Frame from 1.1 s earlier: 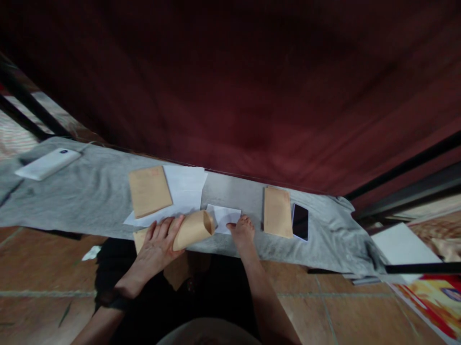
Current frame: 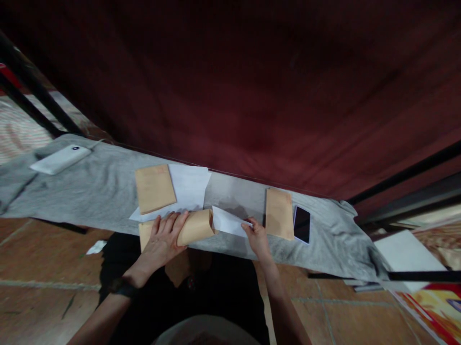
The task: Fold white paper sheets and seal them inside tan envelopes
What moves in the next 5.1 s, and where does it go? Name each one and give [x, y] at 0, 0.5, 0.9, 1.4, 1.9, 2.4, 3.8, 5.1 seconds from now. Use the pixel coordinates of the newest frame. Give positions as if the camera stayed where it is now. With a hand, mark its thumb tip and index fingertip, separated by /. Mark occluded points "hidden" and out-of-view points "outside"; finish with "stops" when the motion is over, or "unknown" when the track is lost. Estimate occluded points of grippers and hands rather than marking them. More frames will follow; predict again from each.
tan envelope: [178, 229] [185, 229] [199, 227] [204, 226] [208, 226] [210, 225] [233, 203] [225, 211]
folded white paper: [230, 222] [232, 229] [236, 224] [241, 225] [242, 222] hidden hidden hidden
left hand: [182, 240]/[186, 213] [190, 239]/[196, 213] [200, 238]/[211, 212] [207, 239]/[217, 211] [210, 238]/[222, 212] [213, 235]/[226, 211] [233, 233]/[229, 224] [236, 203]/[240, 194]
right hand: [242, 224]/[240, 224] [238, 229]/[236, 230] [236, 225]/[232, 223] [236, 223]/[231, 226] [233, 226]/[231, 228] [236, 226]/[234, 224] [244, 225]/[242, 226] [236, 235]/[230, 226]

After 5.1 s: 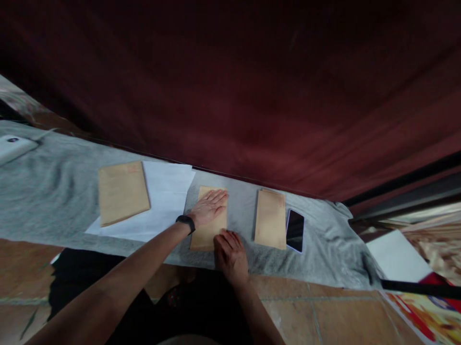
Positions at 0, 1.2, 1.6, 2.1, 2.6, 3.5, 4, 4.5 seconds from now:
tan envelope: [210, 218] [210, 216] [211, 217] [210, 217] [211, 213] [217, 218] [216, 214] [216, 208]
left hand: [223, 208]/[228, 198] [202, 246]/[209, 239] [200, 244]/[206, 233] [196, 245]/[200, 229] [208, 242]/[204, 219] [220, 238]/[226, 226] [210, 235]/[207, 228] [217, 237]/[212, 231]
right hand: [221, 248]/[214, 238] [223, 246]/[217, 243] [202, 263]/[203, 246] [220, 256]/[219, 240] [215, 251]/[218, 234] [217, 251]/[216, 257] [220, 245]/[221, 245] [229, 242]/[230, 242]

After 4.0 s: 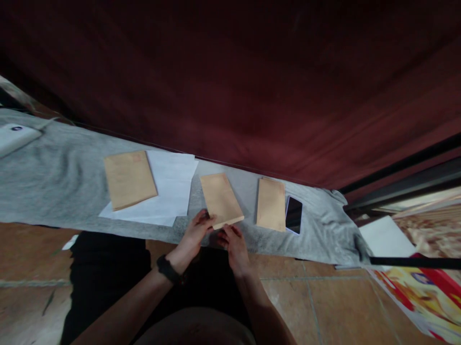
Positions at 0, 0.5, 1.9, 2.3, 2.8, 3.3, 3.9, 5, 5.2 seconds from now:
left hand: [215, 218]/[212, 212] [222, 218]/[217, 214] [227, 189]/[229, 179] [226, 201]/[233, 193] [223, 229]/[232, 217] [220, 247]/[228, 236] [221, 250]/[232, 230] [213, 247]/[216, 227] [216, 248]/[219, 228]
right hand: [225, 226]/[226, 227] [233, 223]/[234, 224] [221, 235]/[220, 220] [221, 234]/[219, 220] [233, 232]/[227, 224] [214, 220]/[207, 214] [210, 194]/[210, 183] [232, 222]/[232, 219] [241, 218]/[241, 217]

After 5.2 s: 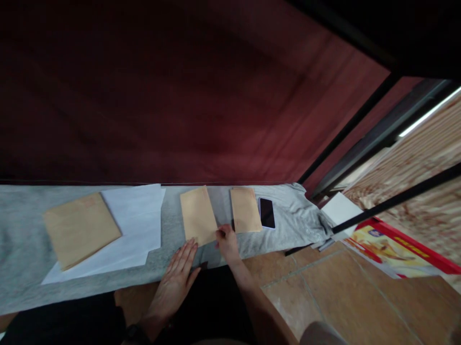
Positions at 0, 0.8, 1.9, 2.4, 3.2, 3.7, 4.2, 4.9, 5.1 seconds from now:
tan envelope: [199, 215] [244, 209] stops
stack of tan envelopes: [81, 229] [81, 229] [76, 230] [42, 238] stops
white paper sheet: [137, 221] [137, 221] [137, 221] [131, 223] [183, 227] [186, 227] [187, 229] [185, 226] [185, 223]
left hand: [199, 269]/[198, 247] [186, 268]/[186, 247] [59, 248]/[41, 260] [25, 257]/outside [171, 234]/[171, 219] [183, 216]/[181, 205] [186, 210]/[188, 199] [175, 218]/[168, 206] [186, 245]/[189, 227]
right hand: [218, 231]/[219, 230] [260, 224]/[260, 221] [201, 245]/[195, 243] [153, 237]/[158, 237] [209, 233]/[210, 225] [192, 236]/[193, 223] [184, 204]/[182, 196] [201, 210]/[204, 199] [189, 242]/[188, 227]

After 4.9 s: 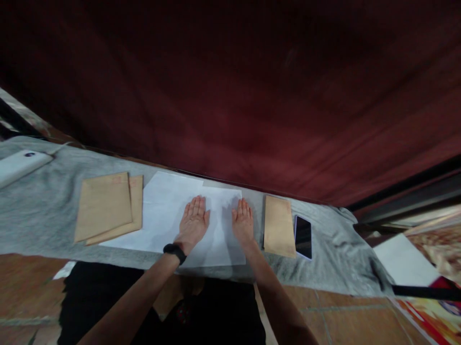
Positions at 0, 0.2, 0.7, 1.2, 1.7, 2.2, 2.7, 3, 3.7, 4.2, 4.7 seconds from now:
white paper sheet: [215, 224] [216, 222] [216, 224] [215, 223] [215, 235] [220, 223] [218, 217] stops
left hand: [209, 214]/[205, 199] [214, 246]/[219, 228] [202, 270]/[203, 245] [187, 263]/[204, 252] [184, 280]/[195, 273] [190, 232]/[189, 234] [194, 215]/[193, 219] [193, 217]/[191, 216] [218, 213]/[211, 201] [208, 215]/[201, 202] [199, 224]/[195, 217]
right hand: [234, 212]/[239, 201] [218, 243]/[219, 227] [231, 260]/[237, 240] [228, 268]/[231, 246] [244, 271]/[234, 268] [245, 233]/[242, 233] [245, 215]/[244, 212] [221, 221]/[221, 210] [228, 215]/[231, 204] [231, 226]/[236, 212] [214, 241]/[221, 223]

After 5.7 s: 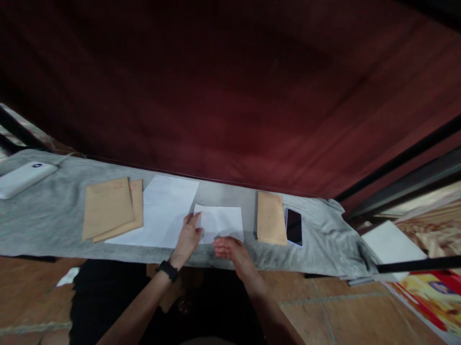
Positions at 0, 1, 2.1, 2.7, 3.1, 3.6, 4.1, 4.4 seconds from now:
white paper sheet: [218, 224] [218, 223] [219, 221] [216, 224] [215, 225] [215, 228] [216, 235] [216, 242]
left hand: [199, 228]/[201, 214] [212, 232]/[203, 215] [220, 232]/[220, 228] [202, 230]/[201, 227] [195, 233]/[194, 229] [197, 243]/[194, 238] [186, 253]/[184, 233] [190, 246]/[193, 233]
right hand: [224, 239]/[216, 241] [240, 227]/[245, 218] [221, 230]/[218, 222] [221, 228]/[226, 216] [236, 230]/[240, 219] [208, 252]/[208, 233] [230, 248]/[217, 247] [229, 264]/[212, 257]

